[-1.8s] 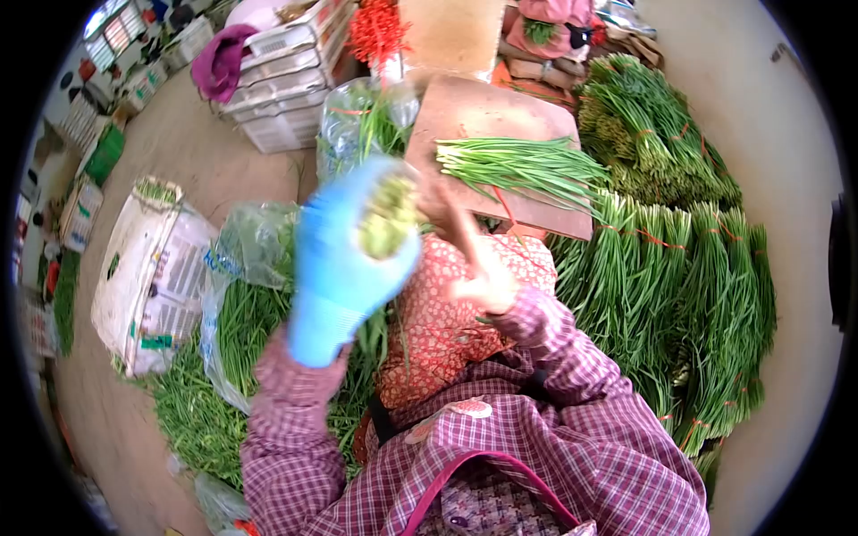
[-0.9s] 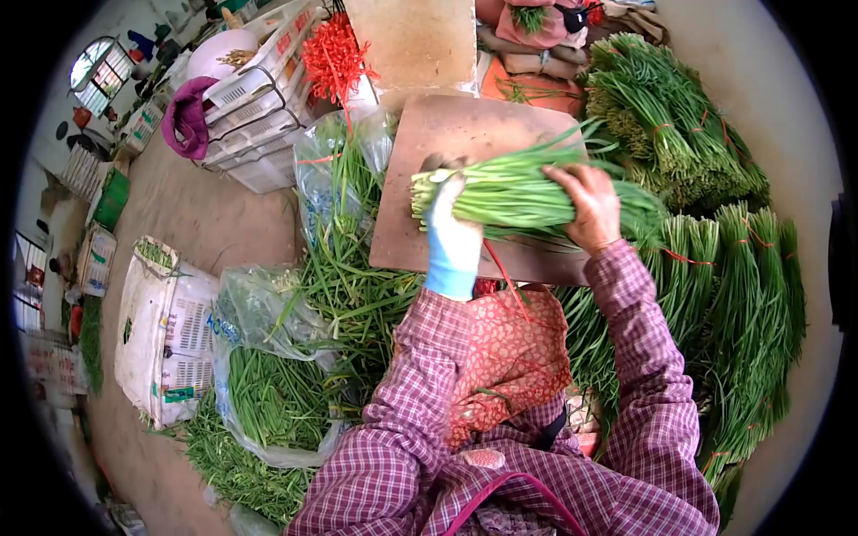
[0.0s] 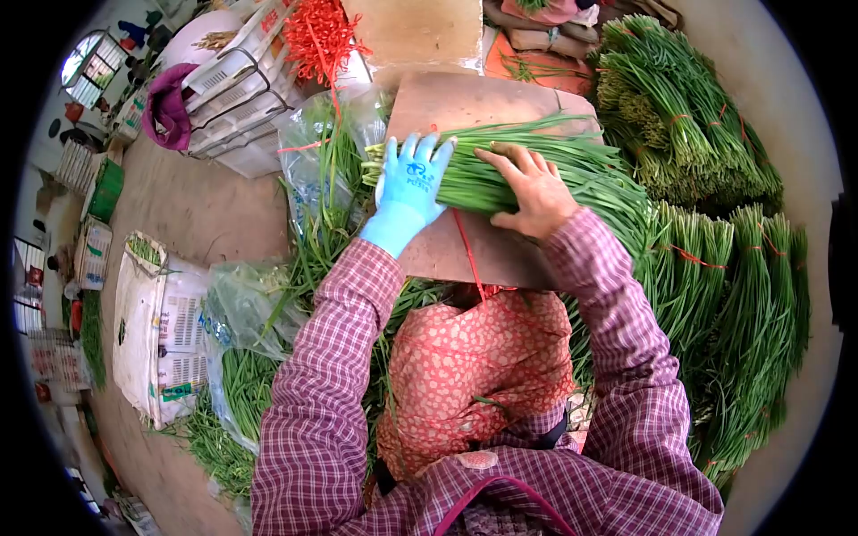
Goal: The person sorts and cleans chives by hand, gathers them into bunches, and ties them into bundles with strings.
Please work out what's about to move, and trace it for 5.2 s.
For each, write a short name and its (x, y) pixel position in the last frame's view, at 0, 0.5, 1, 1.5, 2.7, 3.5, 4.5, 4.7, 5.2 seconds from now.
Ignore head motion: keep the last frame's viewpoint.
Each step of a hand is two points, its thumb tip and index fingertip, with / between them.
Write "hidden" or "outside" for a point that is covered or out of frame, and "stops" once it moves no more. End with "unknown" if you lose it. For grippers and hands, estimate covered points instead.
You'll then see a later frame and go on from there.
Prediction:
bundle of green chives: (503, 172) (485, 181) (487, 180) (489, 180) (487, 187) (498, 185) stops
clear plastic bag of chives with blue print: (248, 348) (248, 348) (248, 348) (248, 348) (248, 348) (275, 368) (285, 367) (281, 374) (288, 355)
left hand: (445, 197)/(449, 137) (351, 193)/(335, 166) (397, 236)/(394, 225) (393, 215)/(389, 194) (349, 188)/(344, 186) (320, 469)/(311, 462) (351, 475)/(351, 469) (297, 453)/(296, 447) (261, 427)/(254, 420)
right hand: (498, 215)/(484, 150) (455, 239)/(464, 158) (453, 214)/(477, 154) (451, 222)/(475, 155) (452, 207)/(479, 154) (308, 419)/(293, 400) (359, 426)/(347, 416) (367, 426)/(354, 421) (367, 433)/(362, 421)

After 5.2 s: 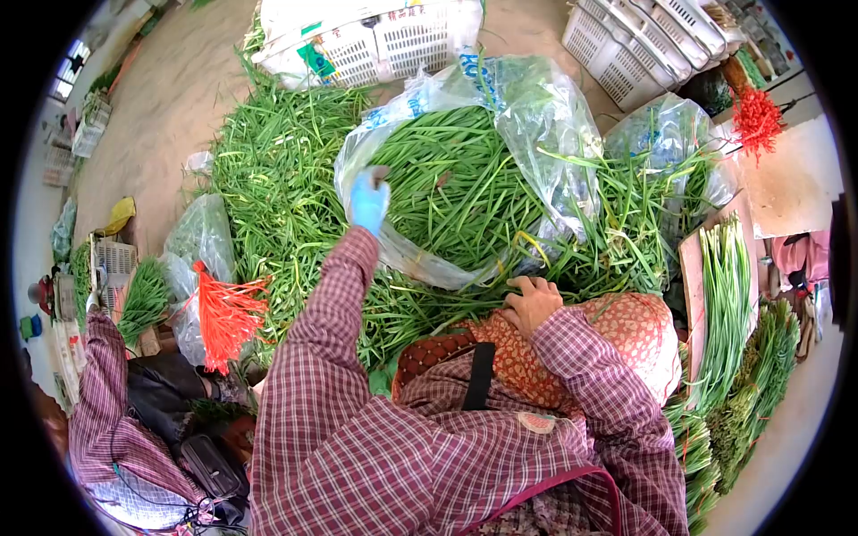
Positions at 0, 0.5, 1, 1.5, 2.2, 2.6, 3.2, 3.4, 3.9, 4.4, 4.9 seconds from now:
handful of green chives: hidden hidden hidden hidden (483, 187) (481, 194) (485, 197) (488, 201) (493, 193) (515, 182) (650, 169)
left hand: (383, 182)/(384, 169) (364, 172)/(362, 148) (375, 189)/(354, 147) (388, 187)/(362, 148) (449, 234)/(421, 212) (453, 231)/(439, 229) (456, 240)/(460, 238) (449, 229)/(450, 229) (459, 237)/(465, 239) (445, 230)/(445, 231) (419, 243)/(401, 236)
right hand: (506, 312)/(510, 298) (504, 319)/(507, 303) (500, 317)/(505, 303) (479, 271)/(482, 255) (478, 215)/(485, 224) (484, 215)/(473, 221) (469, 232)/(488, 221) (479, 233)/(501, 230) (470, 237)/(497, 230) (496, 231)/(500, 237) (695, 303)/(693, 284)

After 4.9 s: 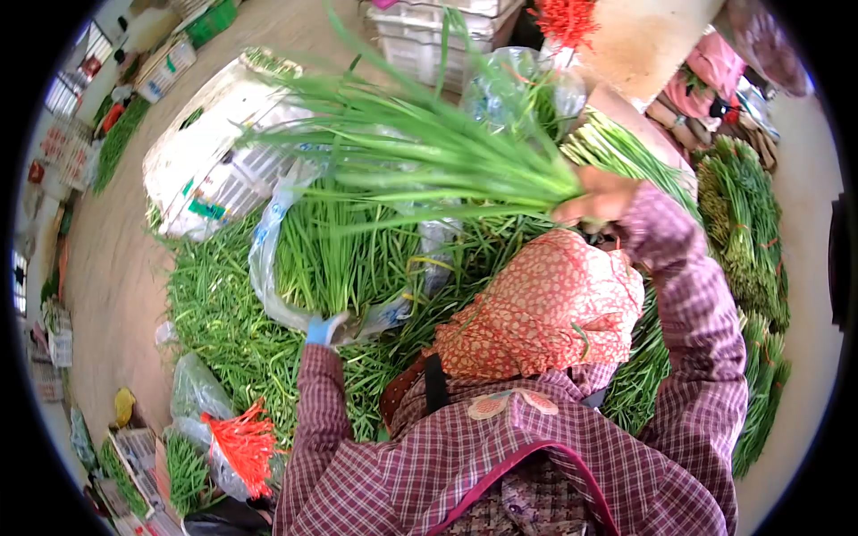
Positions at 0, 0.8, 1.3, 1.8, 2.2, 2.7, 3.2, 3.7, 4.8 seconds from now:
handful of green chives: (436, 147) (467, 319) (410, 250) (420, 252) (366, 273) (386, 271) (358, 274) (382, 277) (467, 228)
clear plastic bag of chives with blue print: (349, 241) (396, 221) stops
left hand: (345, 311)/(335, 313) (469, 375)/(490, 321) (426, 296)/(415, 261) (433, 294)/(415, 250) (381, 315)/(388, 267) (397, 317)/(402, 268) (371, 316)/(378, 268) (391, 321)/(399, 305) (373, 215)/(368, 190)
right hand: (554, 216)/(551, 201) (510, 295)/(493, 263) (509, 174)/(511, 163) (474, 186)/(475, 175) (566, 166)/(564, 161) (428, 216)/(438, 201) (531, 160)/(536, 152) (423, 223)/(421, 215) (448, 205)/(430, 182)

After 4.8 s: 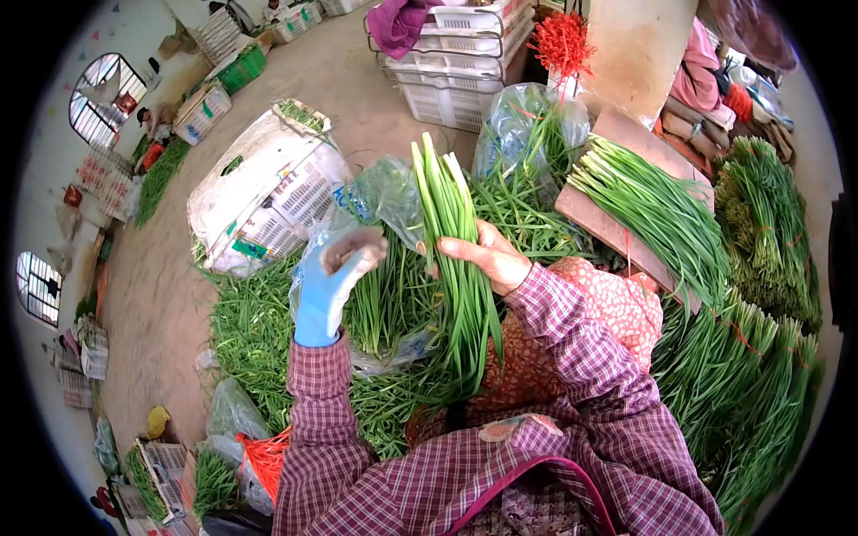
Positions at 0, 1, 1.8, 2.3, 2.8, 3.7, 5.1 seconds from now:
handful of green chives: (461, 261) (418, 233) (463, 157) (504, 130) (585, 174) (582, 204) (587, 220)
left hand: (378, 253)/(379, 233) (397, 166)/(400, 141) (324, 105)/(361, 87) (386, 114)/(379, 101) (351, 151)/(335, 143) (542, 202)/(541, 188) (559, 236)/(574, 227)
right hand: (441, 242)/(429, 224) (384, 152)/(398, 60) (462, 195)/(444, 155) (505, 175)/(499, 155) (598, 230)/(573, 212) (579, 236)/(552, 220) (588, 253)/(564, 244)

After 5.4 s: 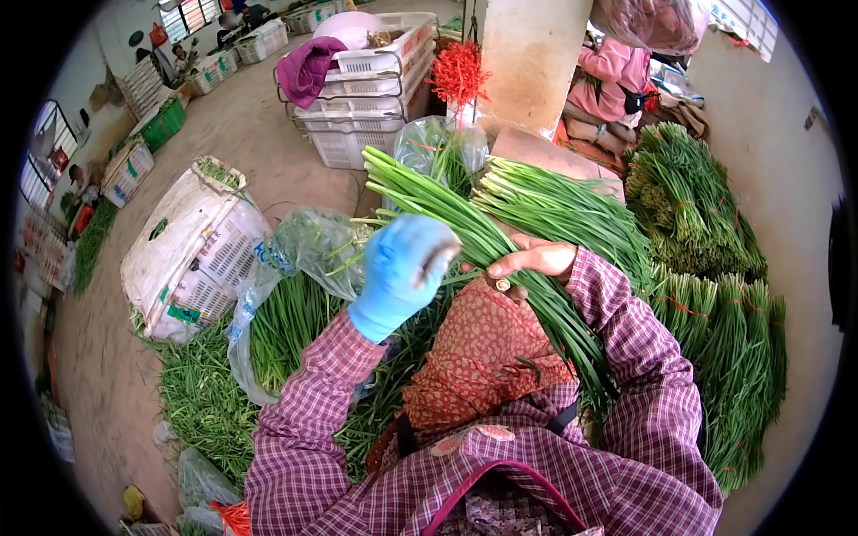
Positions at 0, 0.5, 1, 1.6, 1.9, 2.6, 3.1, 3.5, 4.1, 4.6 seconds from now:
bundle of green chives: (566, 209) (566, 209) (566, 209) (560, 201) (568, 202) (580, 205) (565, 200) (569, 198) (572, 211) (587, 223)
handful of green chives: (483, 241) (528, 259) (558, 204) hidden hidden hidden hidden hidden hidden hidden
red tying string: hidden hidden (539, 255) (539, 255) (539, 255) (541, 223) (541, 201) (540, 210) (524, 220) hidden
left hand: (451, 252)/(448, 242) (319, 227)/(285, 203) (365, 219)/(342, 194) (525, 235)/(541, 174) (520, 231)/(544, 174) (522, 221)/(542, 175) (490, 160)/(468, 150) (532, 138)/(519, 134) (527, 170)/(517, 163) (556, 199)/(547, 195)
right hand: (491, 278)/(465, 262) (536, 294)/(520, 290) (588, 236)/(590, 205) (565, 215)/(570, 177) (565, 225)/(559, 204) (545, 204)/(547, 200) (551, 176)/(552, 175) (549, 186)/(549, 185) (545, 191)/(546, 189) (546, 225)/(551, 223)

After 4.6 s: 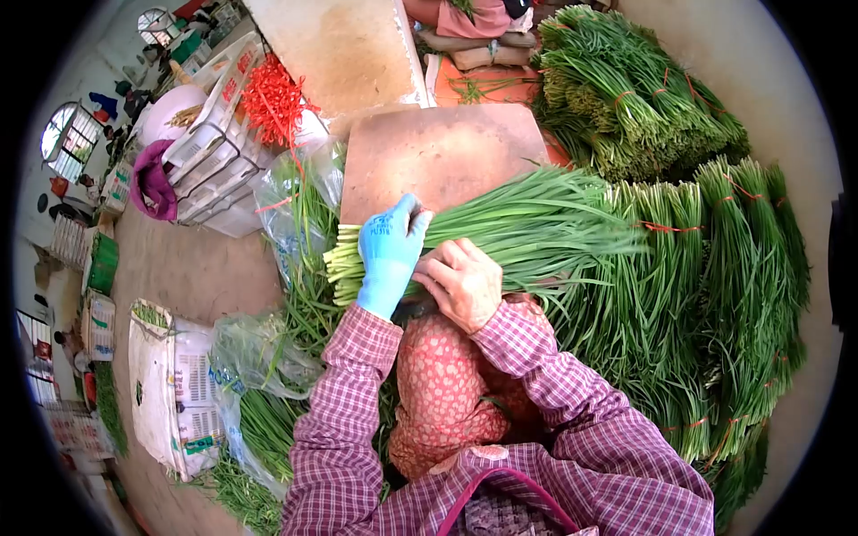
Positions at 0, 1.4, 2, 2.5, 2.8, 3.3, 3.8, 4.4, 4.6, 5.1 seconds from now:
bundle of green chives: (476, 241) (480, 282) (470, 285) (462, 284) (462, 261) (472, 237) (476, 239) (426, 261) (316, 315) (188, 274)
red tying string: hidden (433, 278) (431, 285) (422, 284) (424, 263) (417, 238) (428, 216) (438, 208) (358, 265) (327, 296)
left hand: (429, 213)/(417, 212) (445, 313)/(426, 274) (439, 307)/(426, 280) (433, 306)/(421, 275) (437, 306)/(401, 229) (427, 268)/(405, 210) (427, 231)/(422, 224) (293, 338)/(320, 336) (315, 370)/(403, 335) (161, 295)/(177, 219)
right hand: (416, 278)/(423, 271) (429, 287)/(448, 280) (424, 299)/(443, 286) (421, 295)/(424, 286) (413, 233)/(421, 228) (419, 209)/(423, 208) (427, 224)/(430, 212) (437, 206)/(426, 208) (366, 239)/(354, 241) (303, 230)/(297, 237)

